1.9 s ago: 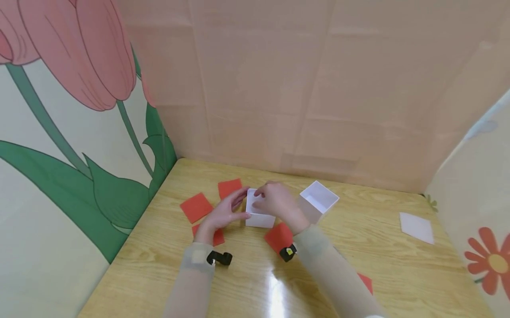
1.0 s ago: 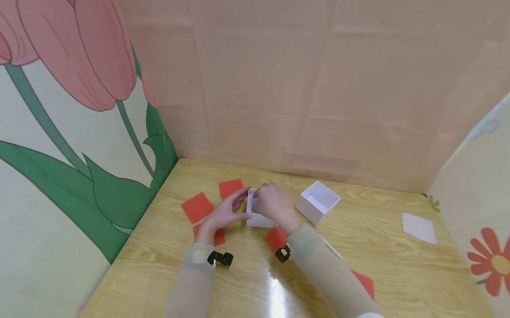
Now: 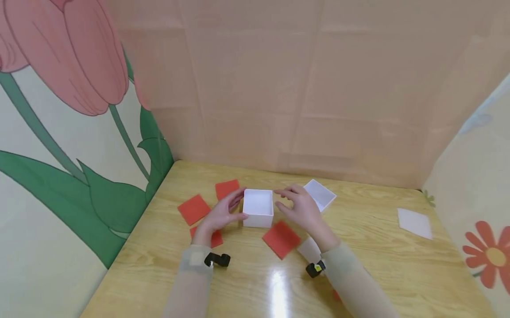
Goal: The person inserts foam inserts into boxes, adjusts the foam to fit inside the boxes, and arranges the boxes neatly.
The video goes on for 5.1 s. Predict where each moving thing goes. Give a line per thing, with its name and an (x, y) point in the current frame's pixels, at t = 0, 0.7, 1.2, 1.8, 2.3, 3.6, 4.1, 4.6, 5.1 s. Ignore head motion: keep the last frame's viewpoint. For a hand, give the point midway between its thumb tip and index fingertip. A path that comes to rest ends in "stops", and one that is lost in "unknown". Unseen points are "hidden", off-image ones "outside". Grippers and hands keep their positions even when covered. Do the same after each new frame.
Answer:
white foam square: (414, 223) (414, 223) (406, 220) (407, 220) (406, 220) (394, 227) (393, 227) (387, 225) (376, 219)
right hand: (285, 199) (335, 210) (409, 221) (418, 222) (418, 220) (408, 229) (407, 229) (399, 228) (385, 221)

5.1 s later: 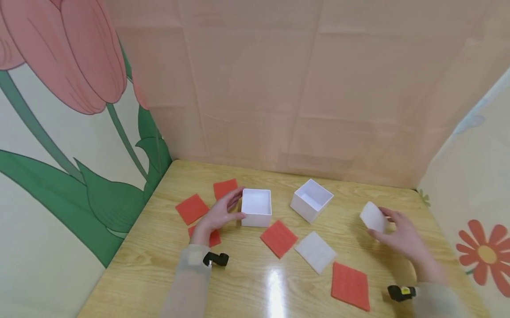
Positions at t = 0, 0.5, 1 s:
white foam square: (374, 218) (356, 208) (343, 207)
right hand: (383, 220) (366, 210) (353, 210)

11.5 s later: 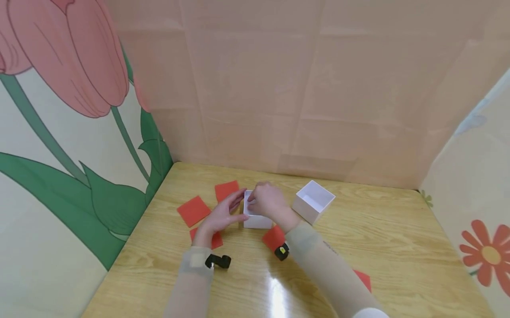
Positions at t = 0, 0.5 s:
right hand: (257, 205) (269, 201)

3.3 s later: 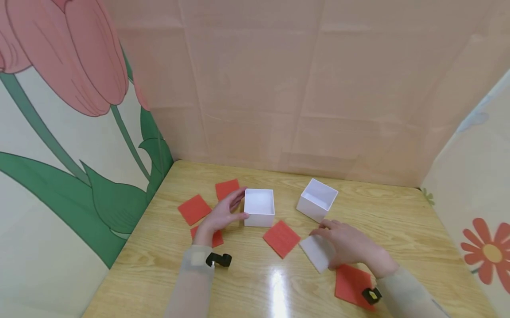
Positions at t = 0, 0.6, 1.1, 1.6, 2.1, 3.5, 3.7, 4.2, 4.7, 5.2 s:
white foam square: (317, 252) (319, 252) (319, 251) (318, 249) (316, 246) (280, 221) (278, 217) (273, 214) (270, 210) (261, 204)
right hand: (329, 250) (332, 250) (332, 249) (334, 247) (329, 245) (291, 223) (290, 219) (285, 216) (281, 211) (275, 204)

